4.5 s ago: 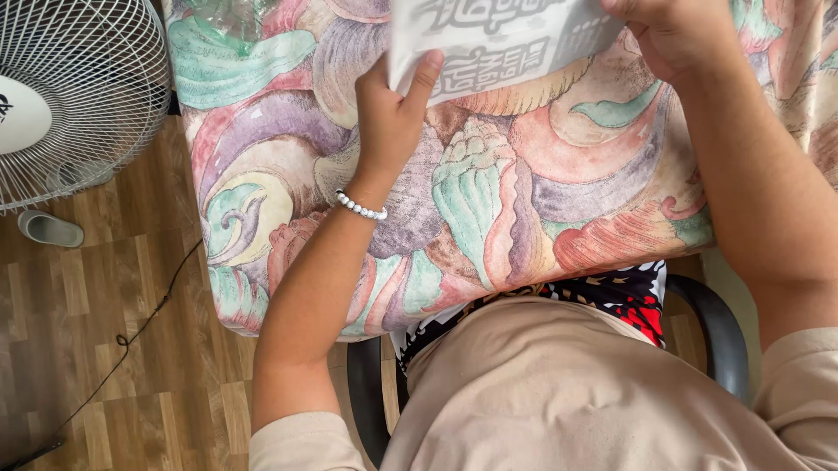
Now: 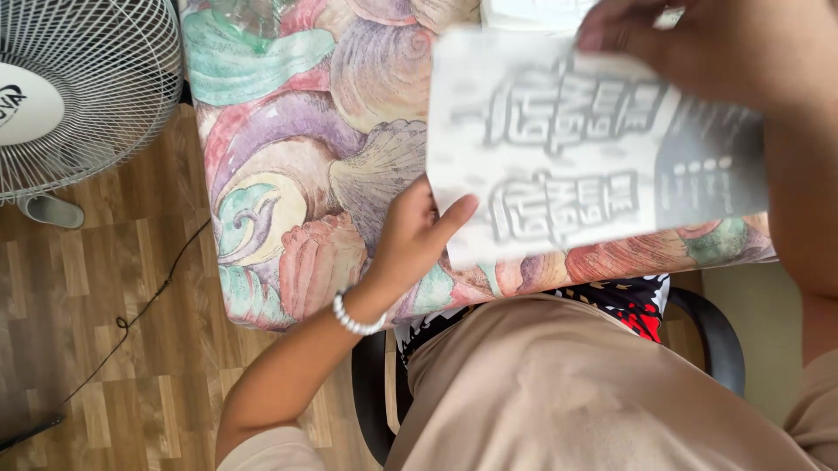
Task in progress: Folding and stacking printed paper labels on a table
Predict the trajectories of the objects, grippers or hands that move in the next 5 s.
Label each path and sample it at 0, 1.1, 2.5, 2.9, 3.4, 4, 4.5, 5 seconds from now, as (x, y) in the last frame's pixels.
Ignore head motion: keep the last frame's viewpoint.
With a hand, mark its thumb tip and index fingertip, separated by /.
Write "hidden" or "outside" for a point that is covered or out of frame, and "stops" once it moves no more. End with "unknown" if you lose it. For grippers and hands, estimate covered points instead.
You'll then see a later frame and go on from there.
printed shawarma paper label: (589, 147) (555, 195) (540, 199) (542, 196) (546, 206) (553, 195) (557, 191) (559, 191)
left hand: (473, 202)/(470, 183) (458, 116)/(461, 123) (452, 127)/(456, 126) (432, 123)/(427, 135) (466, 141)/(495, 106) (463, 145)/(498, 115) (478, 153)/(509, 114) (488, 147)/(538, 105)
right hand: (595, 30)/(591, 36) (573, 106)/(567, 105) (591, 116)/(535, 116) (581, 112)/(494, 115) (574, 117)/(491, 116) (591, 118)/(541, 110) (599, 111)/(598, 114) (657, 103)/(618, 95)

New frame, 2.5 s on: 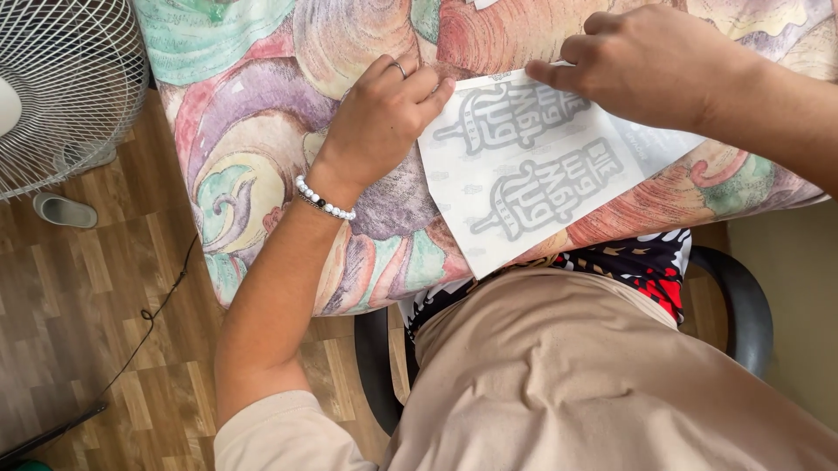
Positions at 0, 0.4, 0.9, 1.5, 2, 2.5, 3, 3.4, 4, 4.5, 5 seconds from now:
printed shawarma paper label: (543, 164) (544, 161) (550, 171) (558, 159) (563, 153) (565, 154) (567, 152) (567, 140) (552, 148) (547, 149) (562, 148)
left hand: (440, 90)/(444, 88) (417, 86)/(413, 100) (457, 105)/(487, 60) (454, 109)/(491, 71) (472, 117)/(504, 69) (483, 109)/(536, 55) (487, 106)/(558, 57) (492, 111)/(555, 54) (460, 100)/(496, 65) (474, 94)/(494, 69) (525, 105)/(519, 88)
right hand: (599, 63)/(535, 69) (587, 60)/(488, 72) (579, 67)/(485, 73) (599, 66)/(542, 61) (609, 57)/(607, 61) (677, 42)/(630, 36) (664, 55)/(625, 53) (726, 50)/(716, 41) (677, 52)/(649, 58) (642, 58)/(619, 58) (715, 18)/outside

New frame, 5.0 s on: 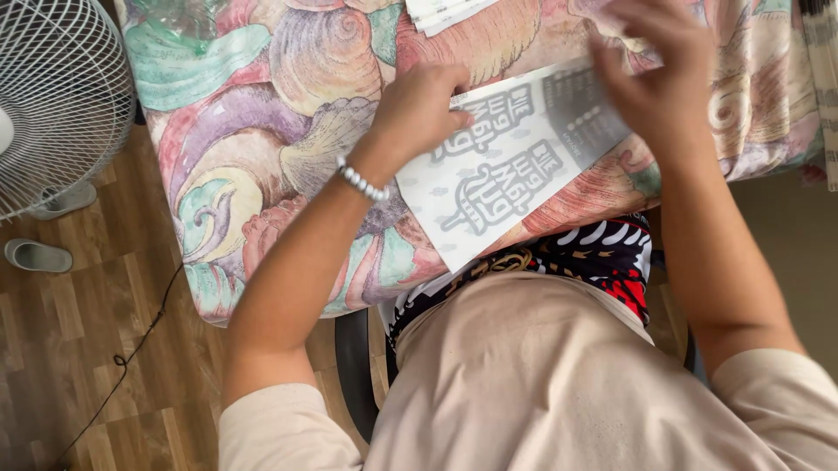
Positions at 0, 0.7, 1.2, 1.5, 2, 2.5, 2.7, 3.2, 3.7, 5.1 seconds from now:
printed shawarma paper label: (504, 157) (529, 56) (531, 107) (506, 121) (510, 116) (509, 129) (501, 131) (500, 133) stops
left hand: (470, 122)/(462, 108) (446, 102)/(453, 91) (407, 99)/(384, 56) (397, 111)/(401, 103) (397, 121)/(402, 118) (382, 125)/(384, 121) (382, 125)/(379, 114) (393, 139)/(394, 134) (390, 144)/(401, 112) (394, 143)/(382, 127)
right hand: (605, 43)/(598, 13) (570, 42)/(579, 52) (497, 67)/(493, 43) (466, 79)/(465, 48) (462, 203)/(451, 188) (578, 76)/(614, 69) (565, 99)/(599, 84) (563, 96)/(607, 68) (447, 218)/(437, 200) (426, 249)/(409, 211)

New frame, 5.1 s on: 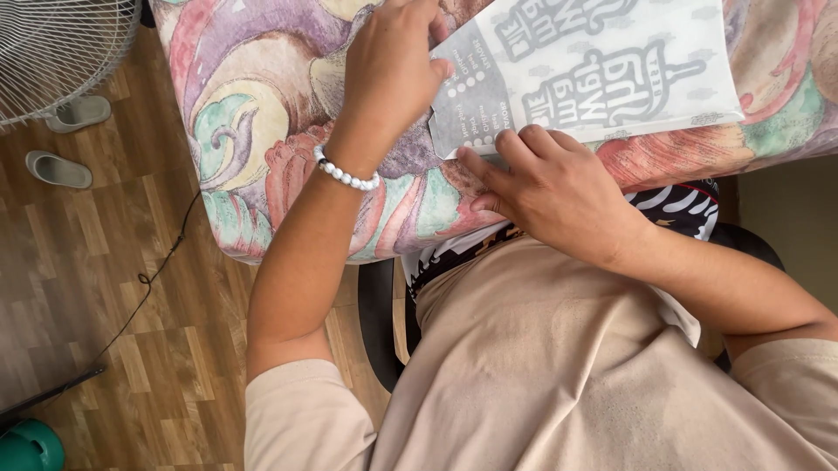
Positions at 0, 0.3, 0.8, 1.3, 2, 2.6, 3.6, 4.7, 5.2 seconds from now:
printed shawarma paper label: (583, 68) (593, 68) (614, 90) (608, 89) (600, 87) (600, 93) (600, 95) (589, 92) (595, 88)
left hand: (449, 69)/(437, 46) (452, 76)/(454, 75) (474, 153)/(476, 142) (468, 152)/(474, 147) (465, 157)/(485, 148) (473, 152)/(479, 156) (472, 148)/(476, 154) (469, 154)/(534, 126) (490, 137)/(525, 130)
right hand: (478, 200)/(463, 153) (479, 207)/(465, 153) (505, 209)/(512, 179) (513, 148)/(512, 149) (545, 150)/(533, 144) (601, 146)/(590, 137) (658, 137)/(647, 127) (739, 31)/(771, 51) (680, 125)/(656, 121)

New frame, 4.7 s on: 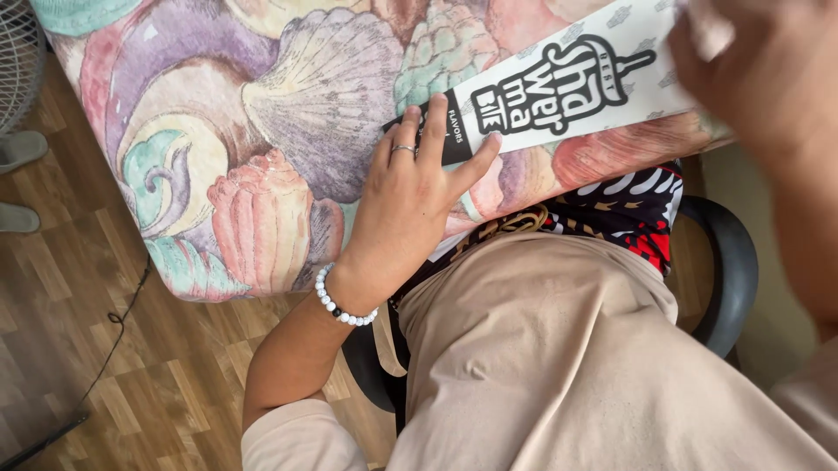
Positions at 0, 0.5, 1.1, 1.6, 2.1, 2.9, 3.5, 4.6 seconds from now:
printed shawarma paper label: (543, 94) (557, 88) (544, 86) (547, 88) (546, 92) (557, 90) (587, 59) outside
left hand: (428, 169)/(491, 135) (448, 150)/(483, 139) (448, 156)/(478, 139) (461, 158)/(493, 139) (425, 172)/(446, 135) (445, 115)/(430, 104) (476, 42)/(459, 42) outside
right hand: (689, 13)/(722, 32) (639, 119)/(615, 116) (587, 97)/(554, 69) outside/(760, 29) (601, 127)/(611, 137) (675, 9)/outside outside outside

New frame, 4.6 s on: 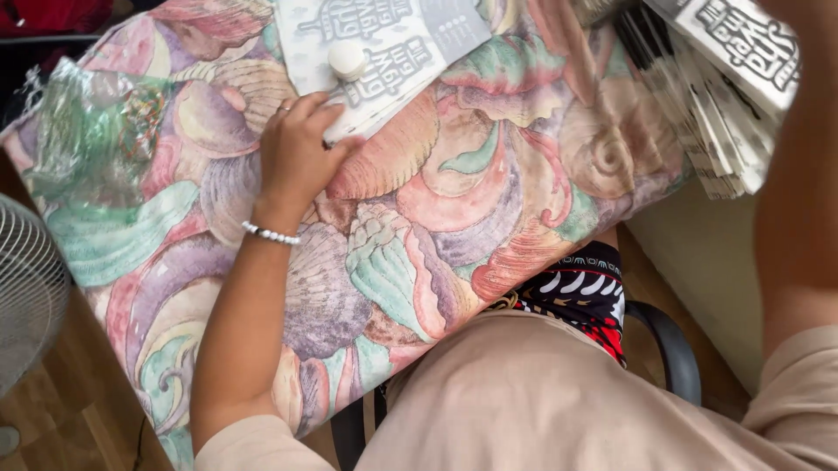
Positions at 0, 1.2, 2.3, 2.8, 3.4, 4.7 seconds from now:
printed shawarma paper label: (740, 39) hidden hidden hidden (742, 61) (742, 61)
printed shawarma paper label: (380, 46) (390, 47) (377, 67) (360, 88) (348, 30) (404, 128)
small white bottle: (347, 59) (347, 59) hidden hidden (334, 86) hidden
left hand: (359, 139)/(343, 109) (331, 115)/(331, 119) (331, 110)/(322, 109) (332, 102)/(317, 110) (268, 30)/(263, 60) (319, 173)/(326, 171)
right hand: outside (352, 113)/(340, 108) (347, 100)/(365, 95) unknown

